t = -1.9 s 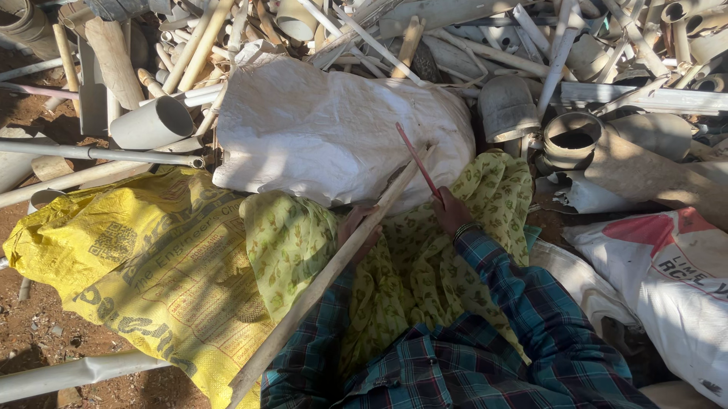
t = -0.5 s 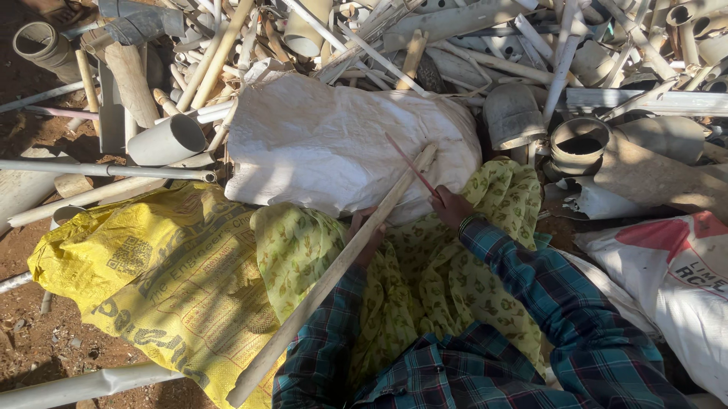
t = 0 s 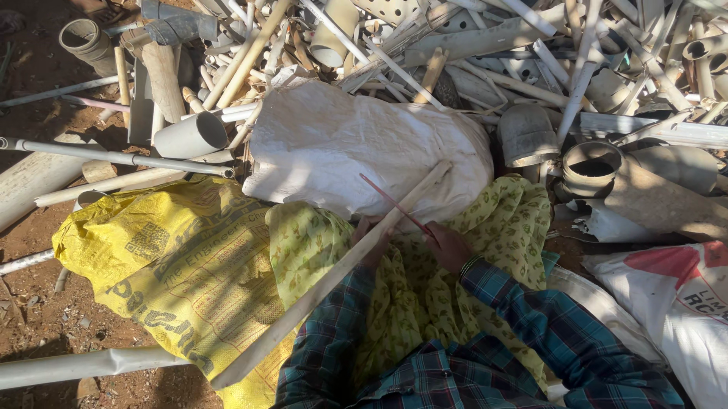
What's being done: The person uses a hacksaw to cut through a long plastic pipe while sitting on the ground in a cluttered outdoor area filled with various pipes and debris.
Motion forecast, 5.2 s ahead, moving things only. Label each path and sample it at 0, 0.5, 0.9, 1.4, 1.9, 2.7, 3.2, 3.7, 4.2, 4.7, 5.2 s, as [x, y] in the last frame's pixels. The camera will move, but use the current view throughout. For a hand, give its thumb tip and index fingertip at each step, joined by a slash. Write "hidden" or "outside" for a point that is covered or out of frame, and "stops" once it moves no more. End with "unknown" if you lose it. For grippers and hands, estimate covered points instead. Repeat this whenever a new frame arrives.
long off-white plastic pipe: [339, 270] [324, 257] [321, 255] [321, 257] [319, 256] [323, 256] [350, 250] [339, 251] [345, 245] [342, 245] [346, 241]
red hacksaw blade: [398, 207] [392, 215] [386, 215] [403, 206] [424, 191] [398, 210] [411, 196] [426, 184] [427, 189] [404, 201] [400, 205]
left hand: [393, 227]/[385, 219] [368, 216]/[368, 219] [367, 216]/[368, 216] [370, 217]/[368, 212] [373, 220]/[370, 217] [375, 219]/[371, 215] [381, 213]/[374, 211] stops

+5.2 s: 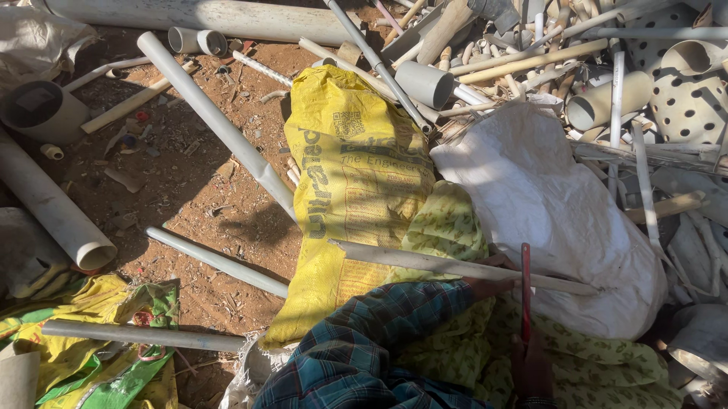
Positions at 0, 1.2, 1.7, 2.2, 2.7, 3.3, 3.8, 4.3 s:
long off-white plastic pipe: [463, 268] [466, 270] [461, 270] [462, 273] [463, 267] [428, 258] [434, 244] [437, 247]
red hacksaw blade: [526, 292] [535, 291] [519, 296] [518, 299] [529, 297] [550, 309] [561, 318] [533, 304]
left hand: [516, 285]/[514, 275] [521, 286]/[518, 277] [517, 281]/[513, 274] [515, 282]/[514, 255] [514, 280]/[513, 260] [493, 272]/[496, 262] [491, 262]/[495, 250] [498, 265]/[504, 246]
right hand: [525, 330]/[535, 330] [528, 329]/[536, 329] [520, 333]/[527, 334] [519, 332]/[527, 339] [516, 332]/[522, 334] [522, 322]/[530, 327] [530, 342]/[540, 339] [513, 341]/[516, 338]

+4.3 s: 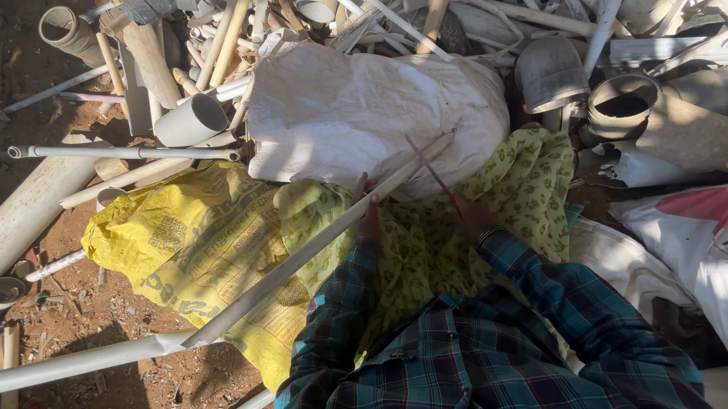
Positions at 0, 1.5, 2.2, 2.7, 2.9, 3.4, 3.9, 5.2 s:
long off-white plastic pipe: [328, 235] [310, 239] [298, 225] [308, 234] [305, 231] [275, 219] [283, 243] [277, 235]
red hacksaw blade: [432, 173] [386, 189] [423, 171] [415, 174] [424, 180] [420, 190] [423, 204] [438, 198]
left hand: [373, 194]/[364, 173] [376, 196]/[371, 189] [368, 185]/[363, 181] [376, 185]/[372, 181] [388, 181]/[383, 179] [371, 180]/[368, 181] [390, 201]/[386, 199] [389, 190]/[384, 189]
right hand: [449, 212]/[451, 205] [426, 226]/[427, 215] [426, 215]/[429, 211] [434, 217]/[438, 193] [438, 234]/[440, 204] [436, 233]/[439, 207] [444, 238]/[443, 214] [439, 239]/[443, 217]

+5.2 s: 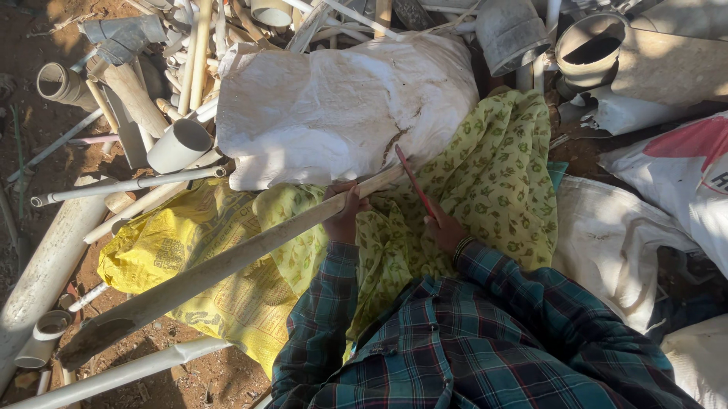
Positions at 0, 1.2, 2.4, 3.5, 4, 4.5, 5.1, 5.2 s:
long off-white plastic pipe: [253, 250] [240, 255] [280, 272] [298, 290] [261, 278] [359, 60] [497, 155] [473, 161]
red hacksaw blade: [416, 185] [374, 196] [384, 186] [369, 178] [399, 161] [460, 128] [562, 100] [539, 109]
left hand: [356, 188]/[352, 188] [346, 186]/[340, 182] [361, 198]/[349, 191] [369, 217]/[359, 210] [344, 205]/[333, 200] [406, 149]/[388, 129] [458, 222]/[458, 205] [443, 228]/[438, 206]
right hand: [423, 226]/[425, 203] [405, 226]/[402, 200] [414, 219]/[412, 197] [408, 203]/[397, 184] [418, 197]/[415, 177] [458, 186]/[463, 157] [544, 132]/[534, 126] [530, 134]/[508, 139]

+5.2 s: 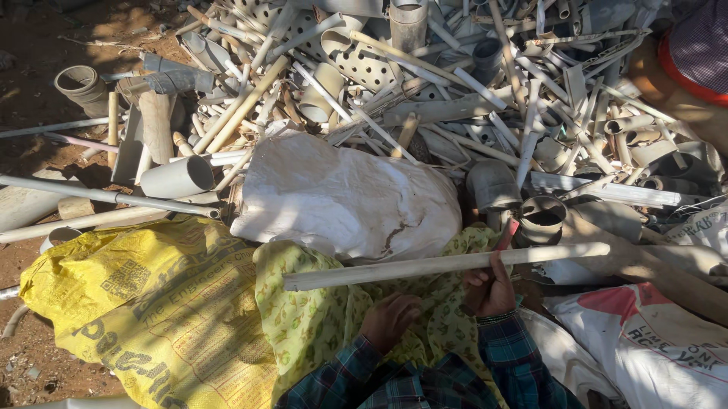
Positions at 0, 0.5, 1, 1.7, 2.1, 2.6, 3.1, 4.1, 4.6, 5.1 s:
long off-white plastic pipe: [448, 264] [291, 275] [303, 272] [307, 285] [324, 298] [314, 287] [324, 289] [315, 298] [315, 306] [318, 305]
red hacksaw blade: [505, 239] [379, 262] [359, 255] [401, 241] [403, 241] [383, 243] [372, 241] [346, 254] [367, 235] [385, 226]
left hand: [417, 312]/[416, 291] [283, 268]/[281, 258] [328, 249]/[324, 241] [325, 274]/[321, 269] [346, 293]/[342, 287] [322, 291]/[321, 285] [323, 293]/[323, 286] [343, 287]/[341, 275] [348, 281]/[348, 272] [350, 279]/[352, 271]
right hand: [496, 255]/[479, 254] [398, 303]/[399, 284] [387, 310]/[387, 283] [398, 282]/[394, 275] [396, 280]/[393, 271] [385, 290]/[378, 285] [386, 287]/[379, 282] [374, 300]/[365, 291] [381, 279]/[372, 274] [390, 272]/[383, 270]

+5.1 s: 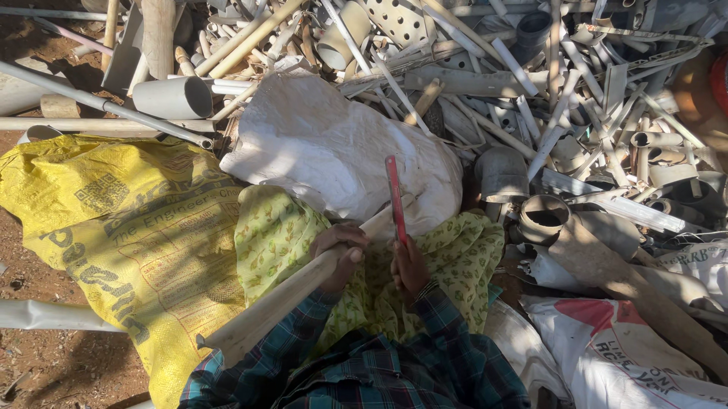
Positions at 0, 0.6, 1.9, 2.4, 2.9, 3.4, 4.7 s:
long off-white plastic pipe: [323, 268] [322, 266] [339, 284] [339, 283] [334, 278] [322, 275] [333, 279]
red hacksaw blade: [397, 201] [373, 199] [386, 216] [372, 223] [370, 227] [381, 217] [381, 214]
left hand: [362, 249]/[363, 240] [360, 249]/[360, 240] [371, 271]/[374, 260] [371, 271]/[374, 261] [367, 264]/[368, 256] [355, 258]/[356, 249] [364, 263]/[364, 254]
right hand: [394, 248]/[386, 244] [385, 252]/[375, 248] [396, 262]/[388, 257] [390, 269]/[382, 258] [386, 273]/[376, 262] [388, 267]/[379, 265] [387, 260]/[379, 258]

